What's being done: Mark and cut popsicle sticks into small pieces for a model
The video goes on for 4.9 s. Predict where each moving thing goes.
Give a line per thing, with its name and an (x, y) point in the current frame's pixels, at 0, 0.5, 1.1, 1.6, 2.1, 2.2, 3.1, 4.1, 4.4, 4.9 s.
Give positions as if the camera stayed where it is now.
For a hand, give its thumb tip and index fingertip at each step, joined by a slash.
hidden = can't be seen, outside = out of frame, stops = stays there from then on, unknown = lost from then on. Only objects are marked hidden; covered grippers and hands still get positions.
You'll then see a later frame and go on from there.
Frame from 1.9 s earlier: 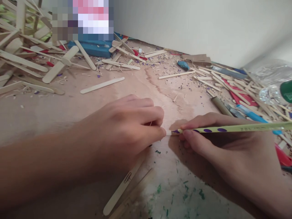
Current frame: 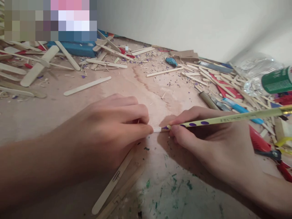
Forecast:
yellow pencil with purple dots: (224, 120) (229, 118) (232, 117) (231, 117) (234, 116) (234, 115) (232, 115) (229, 114) (231, 113) (225, 119)
left hand: (150, 131)/(141, 143) (152, 129)/(145, 142) (147, 132)/(146, 143) (138, 128)/(145, 139) (139, 128)/(145, 140) (138, 128)/(145, 139) (141, 128)/(144, 140) (140, 128)/(143, 141) stops
right hand: (166, 127)/(171, 128) (168, 127)/(173, 130) (169, 127)/(175, 128) (167, 126)/(174, 128) (169, 125)/(174, 126) (169, 124)/(175, 126) (170, 125)/(175, 127) (171, 123)/(176, 127) (170, 123)/(175, 127) (165, 126)/(170, 130)

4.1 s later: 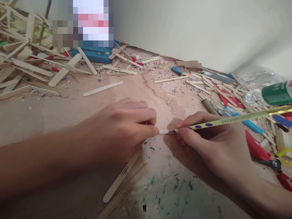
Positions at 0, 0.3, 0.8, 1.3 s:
yellow pencil with purple dots: (227, 121) (229, 121) (224, 125) (223, 125)
right hand: (175, 127)/(180, 130) (175, 127)/(179, 130) (170, 129)/(174, 133) (170, 130)/(173, 132)

